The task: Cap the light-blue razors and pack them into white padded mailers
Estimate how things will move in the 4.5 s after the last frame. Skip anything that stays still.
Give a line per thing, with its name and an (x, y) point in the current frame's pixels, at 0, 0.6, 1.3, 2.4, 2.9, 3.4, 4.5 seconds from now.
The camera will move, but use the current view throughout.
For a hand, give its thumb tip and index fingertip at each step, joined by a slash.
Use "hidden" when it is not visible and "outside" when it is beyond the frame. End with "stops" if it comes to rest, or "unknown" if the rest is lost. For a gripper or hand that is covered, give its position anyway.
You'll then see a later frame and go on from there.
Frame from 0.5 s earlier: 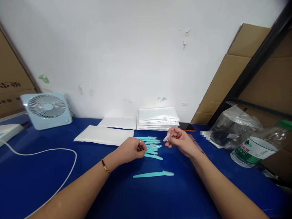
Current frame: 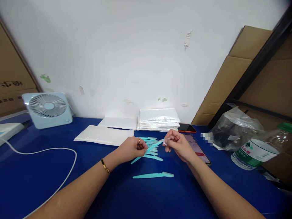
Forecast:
white padded mailer: (105, 136) (105, 136) (105, 136) (105, 136) (105, 136) (105, 136) (111, 135)
bunch of light-blue razors: (150, 145) (149, 149) (149, 152) (154, 159) (157, 148) (162, 145) (171, 137)
left hand: (146, 151)/(147, 152) (149, 160)/(149, 141) (145, 149)/(146, 140) (148, 163)/(149, 156) (157, 157)/(156, 152) (161, 160)/(161, 158) (127, 136)/(135, 129)
right hand: (164, 141)/(166, 140) (168, 140)/(162, 137) (174, 181)/(177, 177) (160, 163)/(157, 156) (165, 137)/(156, 127) (153, 140)/(153, 141) (160, 136)/(160, 135)

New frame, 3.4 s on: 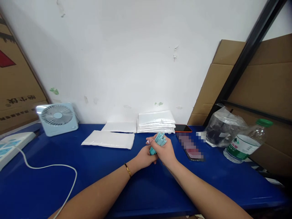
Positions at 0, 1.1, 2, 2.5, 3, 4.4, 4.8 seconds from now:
white padded mailer: (109, 140) (114, 138) (127, 141) (138, 174) (138, 175) (145, 168) (143, 155)
bunch of light-blue razors: (157, 144) (165, 137) (165, 139) (175, 134) (163, 135) hidden hidden
left hand: (159, 157)/(158, 156) (128, 138)/(134, 132) (121, 125)/(133, 117) (152, 150)/(161, 157) (155, 148)/(158, 155) (149, 150)/(154, 149) (151, 151)/(151, 140)
right hand: (150, 140)/(151, 141) (156, 136)/(157, 135) (158, 136)/(157, 138) (174, 125)/(175, 132) (156, 136)/(149, 135) (163, 133)/(166, 139) (167, 145)/(170, 149)

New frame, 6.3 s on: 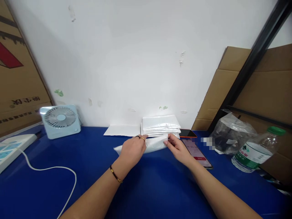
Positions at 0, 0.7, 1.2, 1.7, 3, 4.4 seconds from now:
white padded mailer: (145, 145) (160, 120) stops
white padded mailer: (123, 130) (123, 130) (123, 130) (123, 131) (148, 152) (125, 141)
left hand: (145, 142)/(147, 137) (132, 141)/(132, 135) (133, 139)/(129, 130) (133, 138)/(128, 128) (133, 158)/(148, 145) (106, 133)/(122, 126)
right hand: (166, 142)/(164, 141) (175, 115)/(178, 114) (181, 122)/(181, 118) (173, 136)/(173, 131) (163, 149)/(163, 145) (152, 164)/(148, 150)

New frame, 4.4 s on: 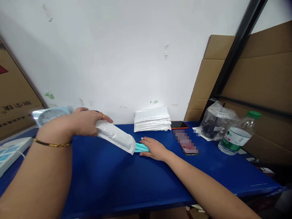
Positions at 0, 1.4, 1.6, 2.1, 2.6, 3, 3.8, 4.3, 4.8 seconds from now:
white padded mailer: (114, 136) (108, 133) (116, 133) (109, 137) stops
bunch of light-blue razors: (141, 148) (137, 150) (139, 151) (149, 151) (141, 150) stops
light-blue razor: hidden hidden hidden hidden (140, 145) (137, 141) (135, 138) stops
light-blue razor: hidden hidden hidden hidden hidden hidden (142, 146) (136, 141) (140, 141)
clear razor cap: hidden hidden hidden hidden hidden (150, 141) (153, 137) (155, 134) (155, 134)
left hand: (93, 130)/(110, 122) (91, 136)/(100, 127) (105, 137)/(113, 126) (143, 155)/(144, 149) (135, 146)/(136, 147) (137, 142)/(138, 143) (137, 148)/(136, 149) (136, 142)/(136, 142) (134, 143)/(134, 145)
right hand: (141, 154)/(140, 143) (145, 151)/(140, 143) (147, 147)/(142, 138) (167, 161)/(163, 152) (154, 146)/(154, 144) (149, 142)/(150, 143) (152, 141)/(151, 142) (159, 138)/(160, 139) (159, 140)/(160, 140)

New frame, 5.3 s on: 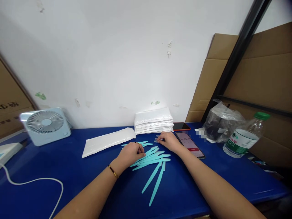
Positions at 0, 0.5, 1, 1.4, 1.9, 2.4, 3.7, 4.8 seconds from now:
light-blue razor: (146, 153) (144, 153) (140, 147) (141, 145) hidden hidden hidden hidden
light-blue razor: hidden hidden (143, 157) (145, 156) (141, 148) hidden hidden hidden
left hand: (145, 154)/(142, 155) (144, 156)/(141, 155) (137, 146)/(136, 148) (142, 157)/(139, 157) (141, 151)/(138, 151) (141, 149)/(138, 150) (145, 158)/(142, 159) (138, 153)/(136, 152)
right hand: (159, 141)/(157, 142) (155, 149)/(156, 148) (158, 145)/(159, 146) (157, 152)/(157, 152) (160, 154)/(159, 151) (159, 145)/(161, 145) (166, 157)/(166, 155) (162, 147)/(163, 146)

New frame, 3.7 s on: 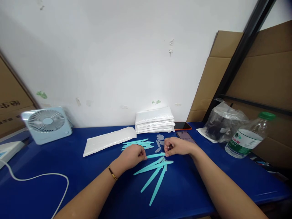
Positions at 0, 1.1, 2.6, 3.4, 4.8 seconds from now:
light-blue razor: (151, 178) (151, 178) (146, 153) hidden hidden
light-blue razor: (158, 185) (158, 185) (158, 185) (140, 144) hidden
left hand: (146, 157)/(143, 159) (139, 152)/(137, 152) (144, 158)/(140, 155) (140, 142)/(140, 150) (148, 160)/(146, 164)
right hand: (168, 157)/(168, 154) (163, 146)/(165, 145) (167, 153)/(165, 149) (164, 140)/(164, 139) (161, 147)/(161, 148)

